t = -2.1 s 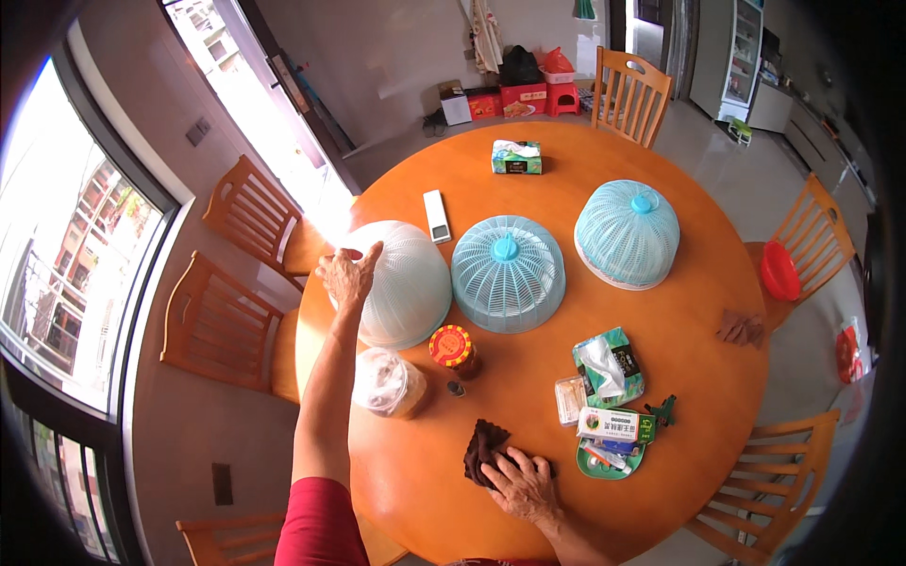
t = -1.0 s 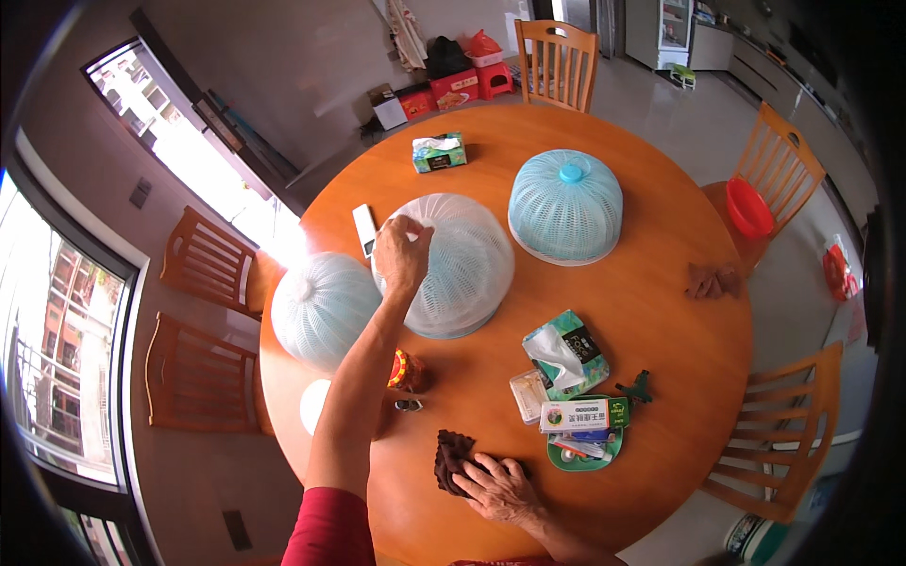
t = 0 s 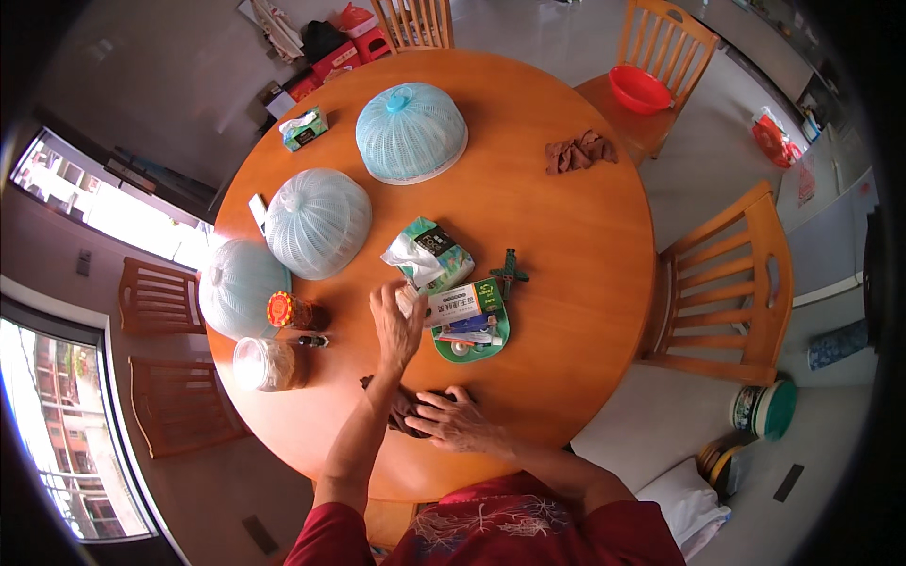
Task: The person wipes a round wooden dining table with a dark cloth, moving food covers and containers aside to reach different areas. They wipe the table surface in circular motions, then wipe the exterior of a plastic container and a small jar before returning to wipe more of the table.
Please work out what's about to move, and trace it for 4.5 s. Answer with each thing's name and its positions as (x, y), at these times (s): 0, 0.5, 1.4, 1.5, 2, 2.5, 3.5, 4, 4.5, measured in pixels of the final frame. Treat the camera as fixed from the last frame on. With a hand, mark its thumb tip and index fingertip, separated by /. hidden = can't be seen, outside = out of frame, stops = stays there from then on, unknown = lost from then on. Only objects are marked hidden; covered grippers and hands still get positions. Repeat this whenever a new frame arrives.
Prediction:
dark brown wiping cloth: (401, 409) (421, 406) (421, 406) (421, 406) (452, 408) (442, 412) (502, 280) (510, 328) (513, 407)
green tray with medicine boxes: (469, 321) (467, 321) (368, 344) stops
small green toy airplane: (510, 272) (510, 272) (510, 272) (510, 272) (512, 274) (414, 343) stops
left hand: (424, 300)/(400, 283) (441, 348)/(442, 338) (344, 360)/(344, 348) (340, 359)/(343, 348) (426, 400)/(401, 382) (430, 425)/(419, 424) (435, 430)/(405, 424) (425, 435)/(406, 424) (421, 431)/(398, 420)
right hand: (429, 439)/(409, 419) (508, 321)/(508, 323) (400, 354)/(400, 355) (399, 352)/(400, 355) (506, 286)/(514, 250) (421, 352)/(411, 327) (525, 260)/(515, 253) (462, 373)/(465, 339) (507, 443)/(502, 418)

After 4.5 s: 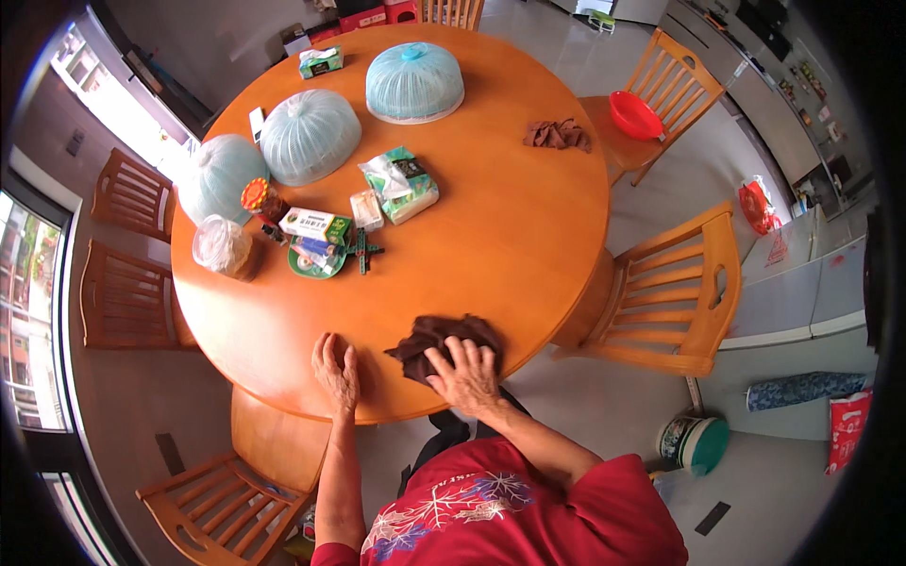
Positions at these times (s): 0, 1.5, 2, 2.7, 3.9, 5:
dark brown wiping cloth: (444, 347) (484, 174) (530, 266) (566, 142) (556, 209) (520, 210)
reddish-brown rag: (558, 134) (558, 134) (558, 134) (503, 150) (612, 275) (712, 308)
left hand: (350, 350)/(331, 335) (420, 224)/(413, 192) (490, 188)/(483, 148) (481, 175)/(489, 161) (572, 302)/(563, 283) (482, 255)/(475, 232)
right hand: (432, 379)/(432, 350) (471, 210)/(468, 173) (522, 296)/(511, 270) (553, 148)/(551, 131) (645, 266)/(634, 274) (511, 244)/(512, 206)

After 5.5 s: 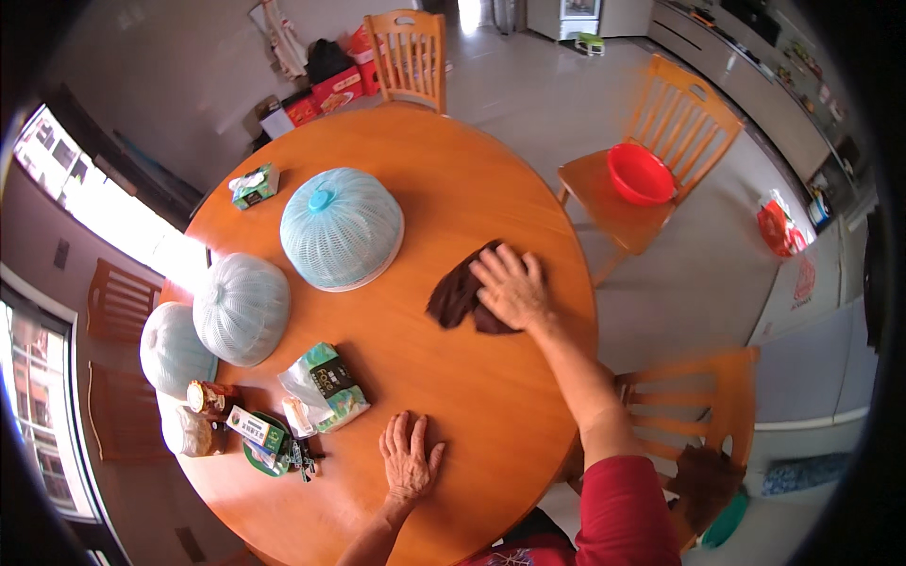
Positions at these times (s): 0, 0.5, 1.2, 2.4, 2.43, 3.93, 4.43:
dark brown wiping cloth: (473, 290) (432, 298) (527, 262) (428, 467) (428, 456) (267, 513) (362, 543)
left hand: (443, 446)/(424, 419) (448, 447)/(428, 422) (441, 447)/(423, 421) (362, 545)/(336, 536) (353, 547)/(326, 541) (332, 544)/(311, 554) (332, 565)/(340, 552)
right hand: (484, 289)/(479, 262) (418, 323)/(404, 297) (537, 279)/(533, 255) (416, 447)/(412, 414) (418, 433)/(414, 399) (262, 536)/(246, 527) (358, 564)/(336, 551)

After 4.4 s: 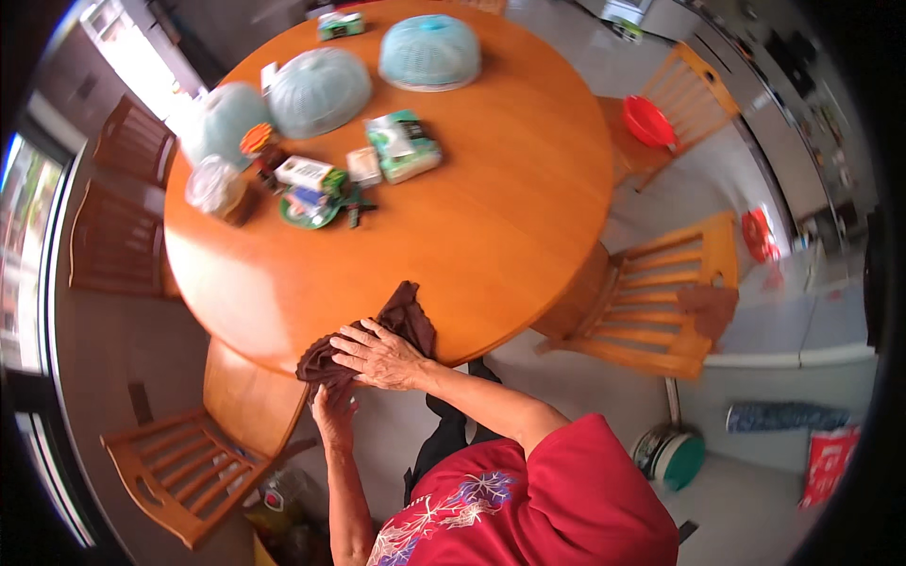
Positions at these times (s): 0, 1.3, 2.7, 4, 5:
dark brown wiping cloth: (374, 341) (734, 311) (677, 178) (480, 114) (400, 134)
green soft tissue pack: (403, 144) (403, 144) (403, 144) (403, 144) (405, 176)
left hand: (322, 388)/(330, 378) (697, 351)/(696, 308) (712, 281)/(703, 274) (624, 214)/(606, 212) (427, 231)/(425, 238)
right hand: (359, 377)/(338, 355) (727, 325)/(728, 315) (674, 162)/(665, 164) (491, 147)/(466, 136) (392, 158)/(373, 141)

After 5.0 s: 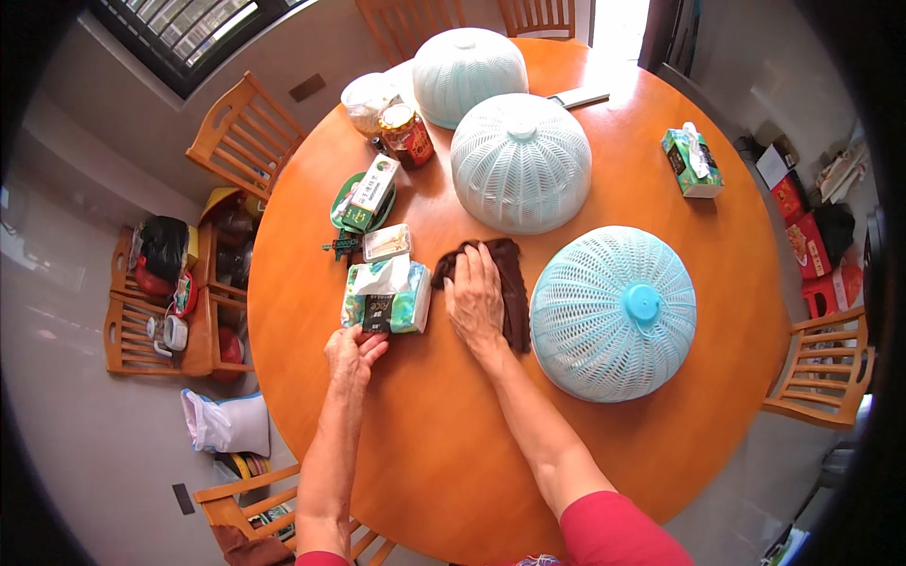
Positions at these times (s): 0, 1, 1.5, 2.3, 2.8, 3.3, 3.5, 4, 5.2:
dark brown wiping cloth: (488, 289) (483, 368) (544, 445) (591, 426) (711, 358) (686, 283) (653, 231) (625, 217) (628, 185)
blue mesh food cover with white rim: (613, 313) (613, 313) (613, 313) (613, 313) (618, 318) (572, 300) (576, 300) (556, 300) (529, 308)
left hand: (357, 324)/(357, 323) (358, 330)/(370, 327) (349, 465)/(335, 455) (465, 457)/(444, 442) (664, 386)/(684, 359) (622, 379)/(633, 352) (643, 349)/(645, 327) (623, 341)/(619, 309) (619, 397)/(621, 358)
right hand: (446, 282)/(461, 254) (432, 395)/(430, 367) (495, 454)/(511, 434) (565, 456)/(568, 433) (681, 383)/(686, 356) (655, 299)/(650, 275) (619, 240)/(610, 217) (590, 236)/(577, 218) (600, 187)/(596, 169)

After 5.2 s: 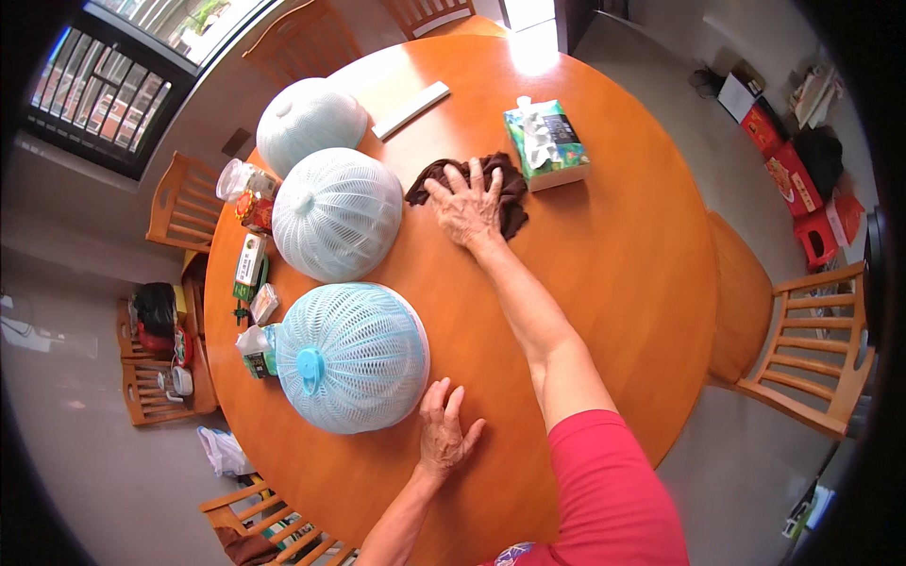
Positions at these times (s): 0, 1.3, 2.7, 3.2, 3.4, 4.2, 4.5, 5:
dark brown wiping cloth: (473, 191) (507, 488) (649, 206) (504, 375) (459, 462) (479, 350) (459, 246) (499, 328)
left hand: (479, 421)/(459, 389) (485, 389)/(455, 346) (483, 418)/(455, 380) (445, 469)/(417, 454) (417, 524)/(395, 515) (470, 528)/(444, 534) stops
right hand: (435, 206)/(430, 187) (481, 518)/(470, 503) (604, 211)/(614, 182) (462, 418)/(450, 388) (441, 503)/(421, 489) (485, 372)/(459, 356) (443, 263)/(426, 242) (494, 357)/(472, 330)

